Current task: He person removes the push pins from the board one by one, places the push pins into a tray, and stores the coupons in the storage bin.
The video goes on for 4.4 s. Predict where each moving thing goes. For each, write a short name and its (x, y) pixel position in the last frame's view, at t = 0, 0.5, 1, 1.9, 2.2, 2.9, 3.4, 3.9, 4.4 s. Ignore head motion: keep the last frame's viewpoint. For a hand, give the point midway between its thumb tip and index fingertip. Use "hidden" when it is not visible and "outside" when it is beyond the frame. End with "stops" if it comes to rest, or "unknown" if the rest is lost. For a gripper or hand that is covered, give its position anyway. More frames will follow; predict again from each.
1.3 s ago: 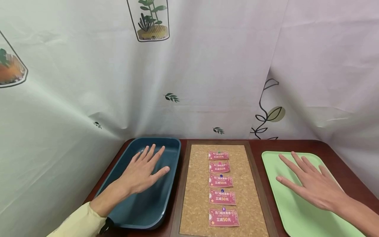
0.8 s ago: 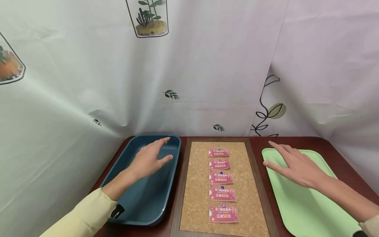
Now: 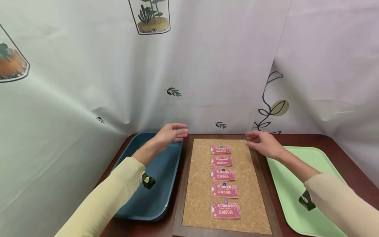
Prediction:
left hand: (185, 129) (199, 132) (208, 139) (209, 146) (210, 146) stops
right hand: (245, 139) (233, 139) (226, 137) (221, 144) (221, 145) stops

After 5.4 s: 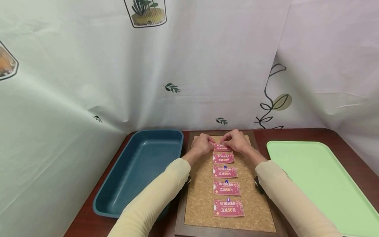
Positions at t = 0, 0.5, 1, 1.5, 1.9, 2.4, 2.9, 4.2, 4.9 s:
pink coupon: (222, 147) (223, 149) (223, 144) (221, 140) (219, 138) (197, 132) (168, 138) (157, 153) (158, 154)
green push pin: (222, 143) (224, 142) (230, 136) (241, 135) (248, 137) (267, 141) (290, 147) (300, 159) (300, 158)
left hand: (213, 146) (213, 146) (213, 141) (210, 135) (206, 133) (185, 127) (155, 133) (143, 150) (144, 150)
right hand: (221, 144) (222, 143) (229, 137) (239, 136) (247, 137) (265, 141) (290, 148) (301, 161) (300, 160)

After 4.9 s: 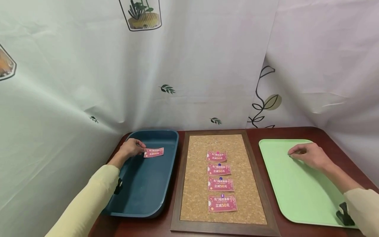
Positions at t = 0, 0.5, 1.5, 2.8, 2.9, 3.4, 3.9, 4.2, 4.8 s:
left hand: (140, 150) (140, 150) (141, 151) (148, 117) (153, 117) (180, 123) (201, 135) (203, 143) (205, 151)
right hand: (290, 157) (291, 156) (291, 155) (272, 131) (265, 131) (236, 138) (222, 145) (220, 148) (217, 152)

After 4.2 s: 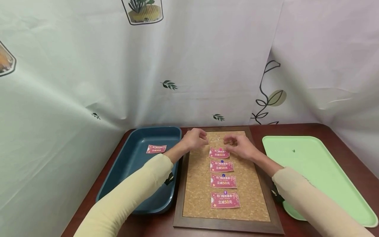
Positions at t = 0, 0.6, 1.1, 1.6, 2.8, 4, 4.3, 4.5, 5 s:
left hand: (205, 139) (208, 148) (209, 151) (208, 153) stops

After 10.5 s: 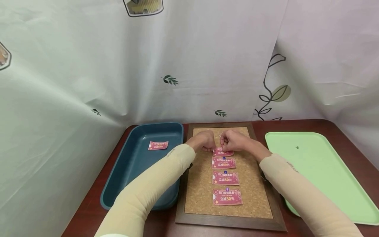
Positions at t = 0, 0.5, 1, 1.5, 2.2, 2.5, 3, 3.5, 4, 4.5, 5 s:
pink coupon: (223, 152) (223, 152) (223, 152) (225, 149) (208, 131) (195, 130) (164, 129) (154, 140) (155, 145) stops
pink push pin: (223, 146) (223, 146) (224, 145) (225, 140) (249, 137) (267, 139) (293, 146) (299, 150) (299, 151) stops
left hand: (211, 150) (211, 150) (211, 150) (212, 146) (197, 126) (183, 125) (151, 127) (141, 137) (143, 141) stops
right hand: (222, 148) (222, 148) (222, 147) (226, 141) (248, 138) (267, 139) (296, 147) (300, 151) (299, 152) stops

